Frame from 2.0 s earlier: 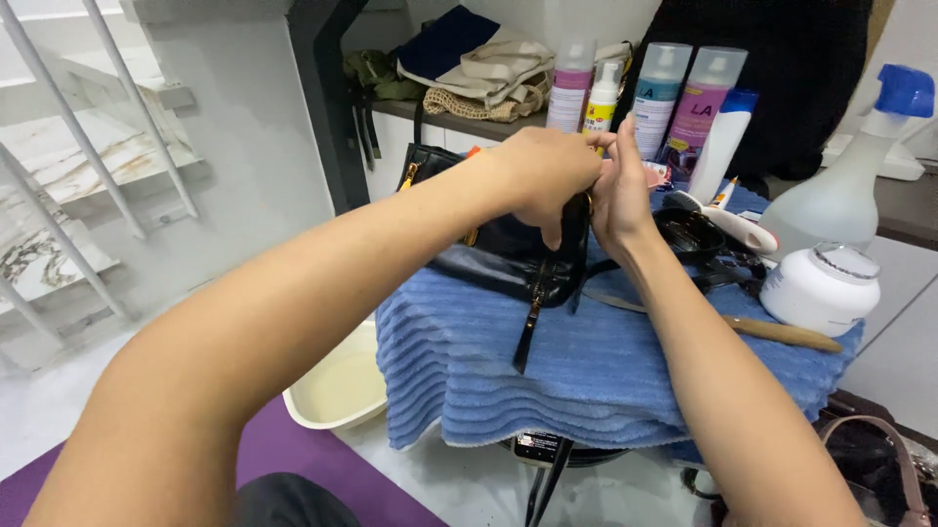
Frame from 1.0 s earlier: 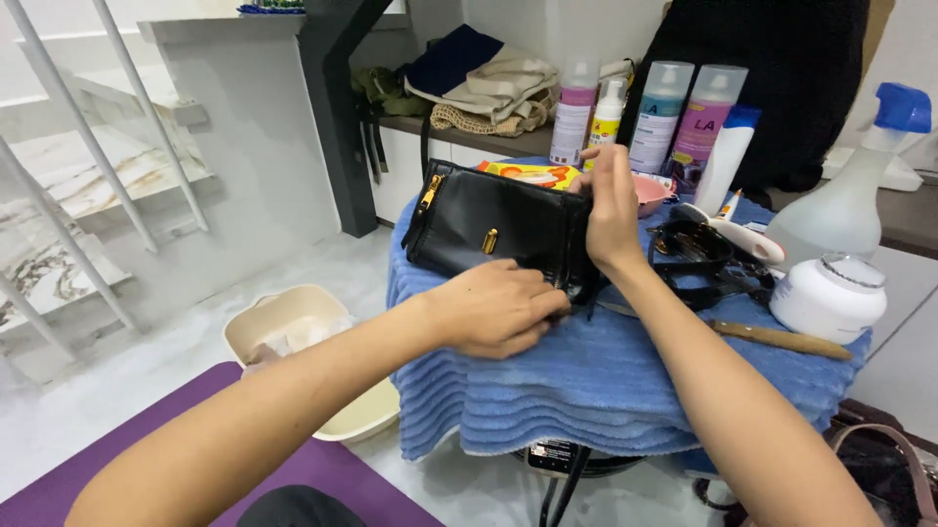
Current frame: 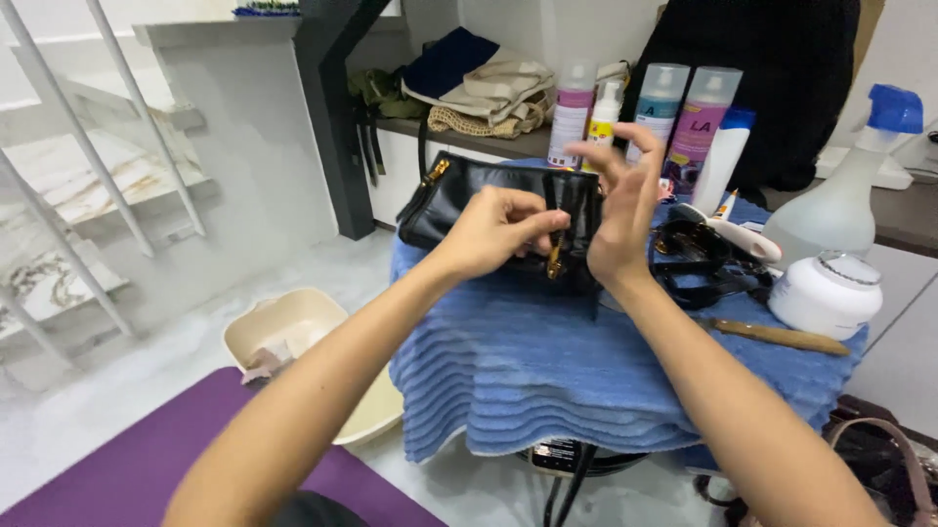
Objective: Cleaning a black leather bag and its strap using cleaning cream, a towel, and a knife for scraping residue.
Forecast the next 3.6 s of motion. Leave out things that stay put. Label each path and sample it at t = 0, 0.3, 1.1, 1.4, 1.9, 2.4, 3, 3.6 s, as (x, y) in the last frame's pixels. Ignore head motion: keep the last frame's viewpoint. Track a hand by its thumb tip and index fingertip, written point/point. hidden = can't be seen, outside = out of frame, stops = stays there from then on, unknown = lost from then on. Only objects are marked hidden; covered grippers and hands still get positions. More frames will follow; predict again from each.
left hand: (568, 219)/(555, 239) (543, 240)/(561, 228) (536, 282)/(545, 271) (568, 265)/(590, 251) (578, 265)/(579, 261) (574, 288)/(565, 292) (569, 310)/(567, 293) (562, 244)/(571, 238)
right hand: (642, 172)/(609, 129) (575, 132)/(573, 165) (538, 119)/(548, 159) (600, 93)/(592, 138) (601, 105)/(582, 148) (591, 129)/(583, 169) (590, 89)/(585, 150) (626, 114)/(581, 121)

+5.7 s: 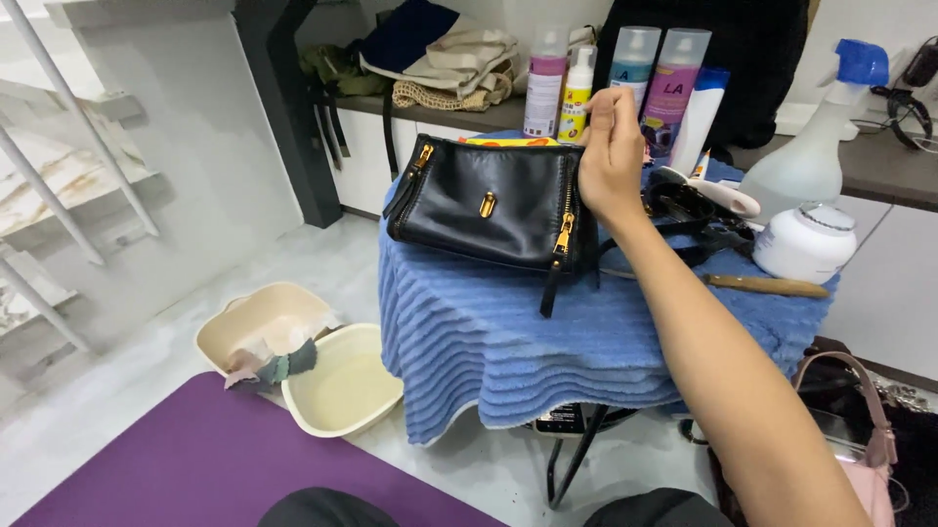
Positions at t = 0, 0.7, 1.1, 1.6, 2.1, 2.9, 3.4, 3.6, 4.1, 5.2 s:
black leather bag with gold zippers: (491, 203) (489, 203) (490, 203) (493, 211) (496, 219) (531, 190) (529, 193) (532, 200) (528, 207) (519, 224)
right hand: (605, 98)/(588, 112) (544, 99)/(552, 108) (539, 103)/(556, 123) (634, 88)/(580, 108) (592, 105)/(577, 134) (668, 128)/(676, 121) (559, 240)/(595, 194) (541, 285)/(544, 235) (460, 218)/(445, 195) (457, 253)/(453, 201)

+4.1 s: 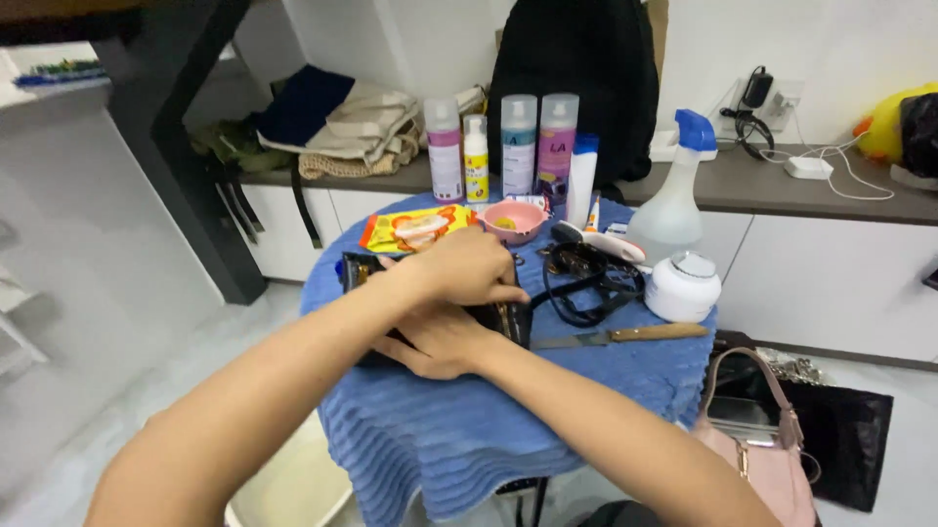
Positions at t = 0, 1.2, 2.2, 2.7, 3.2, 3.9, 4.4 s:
left hand: (525, 296)/(496, 295) (472, 261)/(445, 257) (458, 270)/(462, 265) (502, 303)/(490, 304) (491, 340)/(499, 331) (482, 286)/(470, 281) (472, 247)/(461, 246)
right hand: (369, 344)/(352, 317) (375, 366)/(365, 310) (372, 368)/(372, 320) (413, 394)/(385, 366) (453, 216)/(459, 222) (532, 222)/(524, 210) (430, 448)/(393, 357)

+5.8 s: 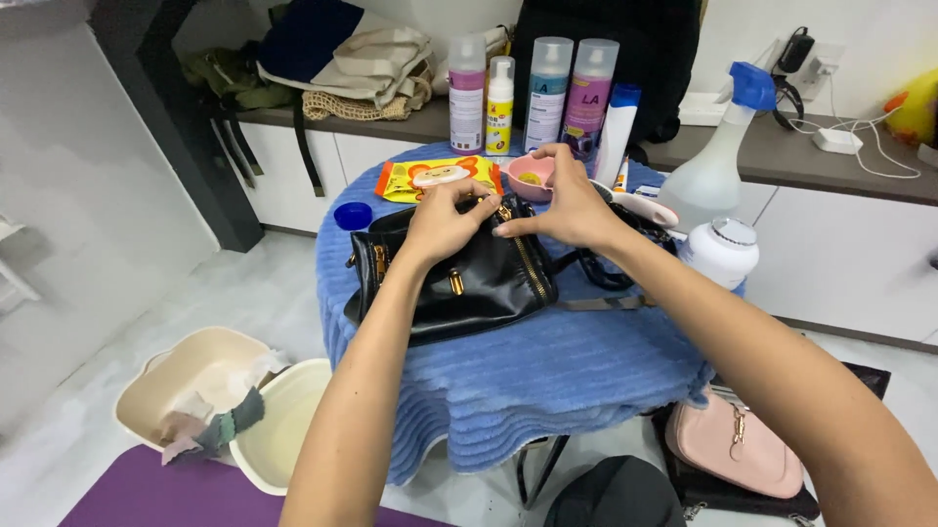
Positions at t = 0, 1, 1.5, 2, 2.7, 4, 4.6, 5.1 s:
left hand: (497, 200)/(498, 197) (499, 192)/(487, 187) (490, 179)/(485, 183) (500, 179)/(497, 184) (484, 150)/(507, 152) (529, 192)/(529, 215) (540, 202)/(532, 229) (530, 193)/(530, 217)
right hand: (498, 236)/(537, 158) (516, 200)/(522, 200) (485, 212)/(481, 208) (494, 216)/(494, 218) (512, 169)/(501, 180) (513, 190)/(512, 163) (612, 137)/(587, 174) (570, 159)/(554, 156)

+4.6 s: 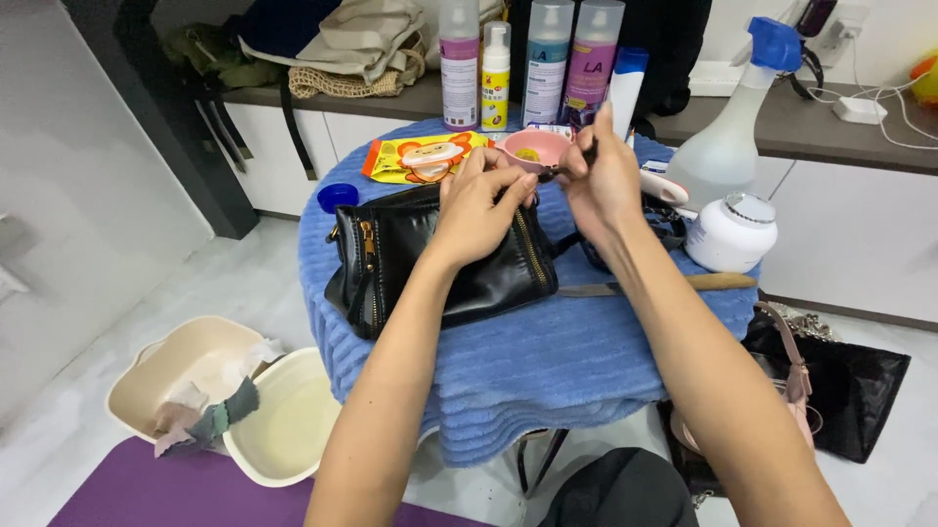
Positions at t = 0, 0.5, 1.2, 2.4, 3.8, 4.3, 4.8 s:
left hand: (532, 177)/(524, 208) (521, 167)/(522, 194) (517, 169)/(524, 184) (511, 168)/(520, 175) (515, 178)/(523, 171) (521, 175)/(527, 186) (514, 169)/(519, 176)
right hand: (613, 101)/(585, 144) (566, 128)/(549, 126) (529, 145)/(524, 131) (545, 146)/(521, 154) (525, 151)/(524, 170) (562, 127)/(557, 131) (515, 162)/(514, 151)

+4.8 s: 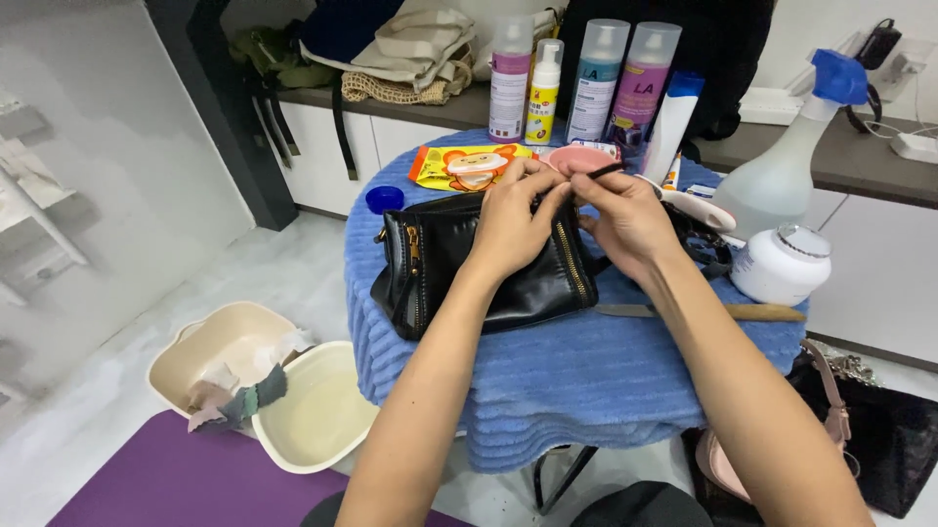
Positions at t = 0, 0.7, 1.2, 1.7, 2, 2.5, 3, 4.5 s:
black leather bag with gold zippers: (487, 263) (488, 265) (486, 265) (487, 265) (488, 265) (486, 265) (486, 264) (509, 254)
left hand: (568, 184)/(571, 191) (570, 189)/(569, 190) (570, 191)/(573, 191) (566, 186)/(568, 186) (564, 189)/(568, 184) (575, 198)/(579, 194) (568, 188)/(573, 188) (456, 244)/(428, 200)
right hand: (569, 177)/(569, 166) (570, 195)/(576, 180) (592, 207)/(591, 202) (619, 181)/(614, 204) (629, 176)/(627, 183) (574, 176)/(572, 173) (624, 157)/(625, 150) (780, 292)/(805, 255)

